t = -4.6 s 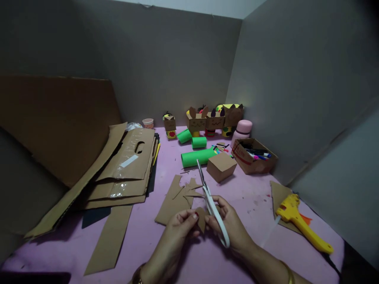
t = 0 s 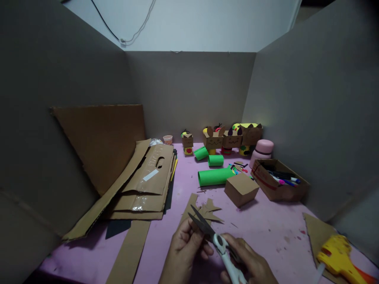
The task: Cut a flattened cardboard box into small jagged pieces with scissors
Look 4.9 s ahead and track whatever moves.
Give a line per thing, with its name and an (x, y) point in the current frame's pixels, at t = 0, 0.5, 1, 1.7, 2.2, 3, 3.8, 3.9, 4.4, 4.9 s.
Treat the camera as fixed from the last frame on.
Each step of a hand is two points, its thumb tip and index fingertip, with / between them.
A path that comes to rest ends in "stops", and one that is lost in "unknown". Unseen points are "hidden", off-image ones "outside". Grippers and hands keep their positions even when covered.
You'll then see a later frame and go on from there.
small cardboard cutout: (200, 231) (199, 229) (200, 227) (201, 227) (201, 227) (202, 230) (202, 228) (201, 228) (197, 224) (195, 223)
right hand: (222, 276)/(218, 239) (225, 275)/(218, 238) (230, 273)/(220, 237) (231, 272)/(218, 238) (234, 275)/(220, 242) (232, 273)/(218, 237) (233, 272)/(221, 245) (232, 272)/(220, 244) (231, 274)/(217, 235) (233, 266)/(221, 229)

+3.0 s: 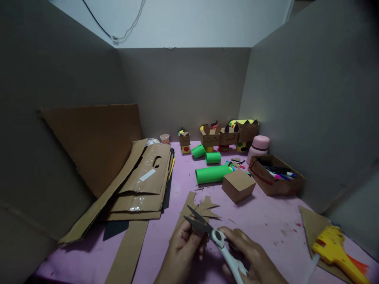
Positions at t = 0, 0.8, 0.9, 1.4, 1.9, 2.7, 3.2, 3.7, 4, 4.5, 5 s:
white-handled scissors: (218, 238) (221, 238) (221, 238) (218, 238) (219, 235) (221, 231) (218, 236) (215, 246) stops
small cardboard cutout: (198, 228) (198, 226) (198, 226) (194, 223) (191, 222) (200, 229) (193, 231) (194, 235) stops
left hand: (202, 227)/(204, 236) (203, 228)/(205, 229) (203, 227)/(205, 230) (197, 223)/(200, 230) (199, 220)/(200, 227) (202, 220)/(199, 230) (197, 228)/(199, 232) (199, 230)/(200, 238) stops
right hand: (229, 269)/(215, 234) (230, 268)/(218, 242) (229, 268)/(217, 241) (228, 270)/(214, 232) (230, 261)/(218, 226) (225, 259)/(218, 224) (225, 268)/(214, 232) (224, 280)/(211, 242) (225, 278)/(211, 240) (226, 281)/(212, 242) (226, 282)/(213, 243)

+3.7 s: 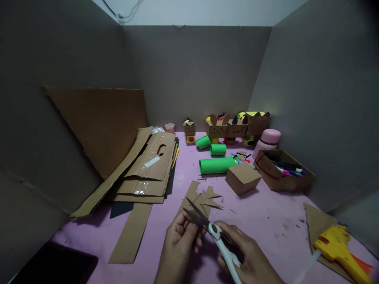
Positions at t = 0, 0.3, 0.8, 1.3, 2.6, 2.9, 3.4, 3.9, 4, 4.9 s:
left hand: (200, 216)/(201, 224) (201, 216)/(203, 223) (199, 219)/(203, 223) (200, 218)/(202, 225) (200, 222)/(202, 227) (202, 223)/(202, 229) (202, 222)/(203, 228) (205, 223)/(206, 230) (204, 221)/(203, 233) (188, 213)/(196, 209)
right hand: (222, 262)/(211, 228) (223, 261)/(212, 227) (223, 263)/(213, 228) (223, 265)/(213, 229) (225, 263)/(213, 234) (224, 262)/(213, 232) (222, 264)/(212, 232) (223, 262)/(211, 232) (222, 257)/(212, 227) (223, 253)/(214, 223)

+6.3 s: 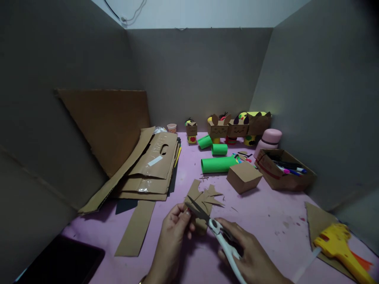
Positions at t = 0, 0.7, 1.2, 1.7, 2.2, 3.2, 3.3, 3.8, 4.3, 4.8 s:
white-handled scissors: (216, 228) (215, 229) (215, 228) (216, 229) (216, 229) (217, 229) (216, 227) (227, 217) (234, 209) (234, 211)
small cardboard cutout: (192, 211) (196, 213) (197, 214) (197, 215) (197, 215) (199, 218) (199, 219) (207, 222) (225, 230) (217, 227)
left hand: (192, 208)/(192, 214) (201, 211)/(199, 216) (201, 213)/(201, 216) (200, 213)/(199, 219) (203, 214)/(203, 220) (204, 215)/(204, 223) (204, 214)/(203, 224) (208, 217)/(210, 224) (223, 228)/(225, 221) (220, 226)/(212, 234)
right hand: (223, 256)/(212, 223) (221, 257)/(211, 224) (222, 255)/(213, 225) (224, 258)/(214, 228) (224, 256)/(214, 226) (224, 256)/(214, 226) (223, 255)/(213, 228) (220, 238)/(218, 210) (230, 236)/(222, 212) (227, 236)/(223, 212)

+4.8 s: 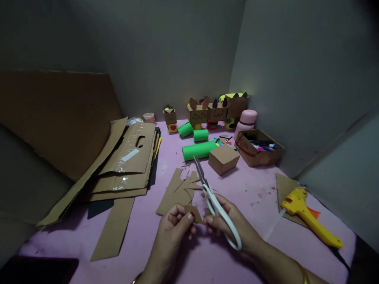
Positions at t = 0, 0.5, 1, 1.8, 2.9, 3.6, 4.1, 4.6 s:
white-handled scissors: (210, 196) (208, 198) (208, 199) (197, 215) stops
small cardboard cutout: (194, 215) (199, 219) (201, 218) (172, 209) (174, 208) (175, 208) stops
left hand: (197, 213)/(190, 222) (199, 212)/(197, 225) (205, 219)/(200, 226) (181, 207)/(181, 210) (182, 209)/(183, 212) (183, 207)/(182, 215) (181, 206)/(183, 212) (183, 207)/(184, 218)
right hand: (202, 222)/(200, 198) (203, 227)/(200, 197) (202, 227)/(199, 198) (214, 239)/(194, 210) (218, 239)/(196, 212) (220, 237)/(196, 209) (216, 234)/(195, 211) (214, 233)/(195, 214)

